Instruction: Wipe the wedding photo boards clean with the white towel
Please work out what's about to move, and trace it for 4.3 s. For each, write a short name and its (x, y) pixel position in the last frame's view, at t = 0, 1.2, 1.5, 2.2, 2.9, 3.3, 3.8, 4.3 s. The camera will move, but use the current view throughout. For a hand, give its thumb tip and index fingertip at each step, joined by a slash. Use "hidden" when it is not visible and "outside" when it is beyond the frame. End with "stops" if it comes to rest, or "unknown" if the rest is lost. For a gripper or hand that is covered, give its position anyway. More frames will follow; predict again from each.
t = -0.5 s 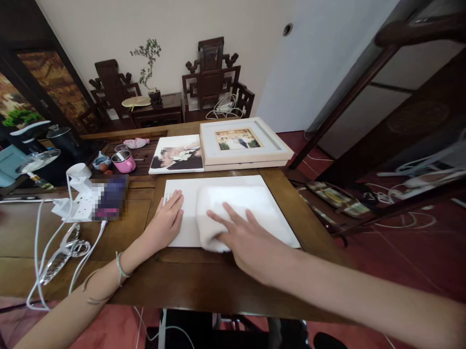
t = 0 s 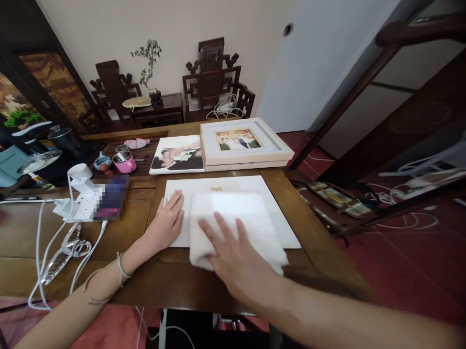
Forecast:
white towel: (234, 229) (217, 194) (211, 232) (179, 185) (267, 188) (256, 192) (276, 221) (251, 179)
left hand: (183, 211)/(187, 196) (178, 204)/(184, 193) (172, 197)/(179, 186) (183, 211)/(192, 199) (182, 213)/(188, 199) stops
right hand: (217, 269)/(202, 257) (203, 222)/(192, 212) (199, 278)/(186, 262) (174, 188)/(170, 197) (255, 184)/(248, 185) (278, 214)/(254, 214) (301, 256)/(275, 260) (271, 199)/(242, 202)

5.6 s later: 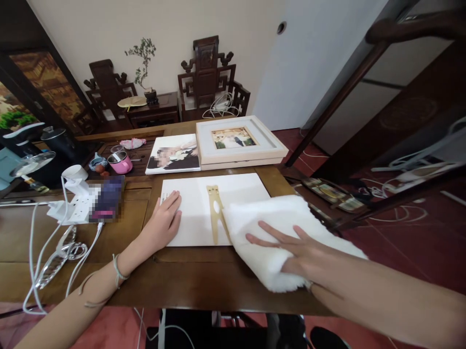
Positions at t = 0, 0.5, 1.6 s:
white towel: (284, 238) (243, 175) (247, 222)
right hand: (308, 279)/(279, 285) (261, 195)/(237, 195) (245, 264)/(222, 253)

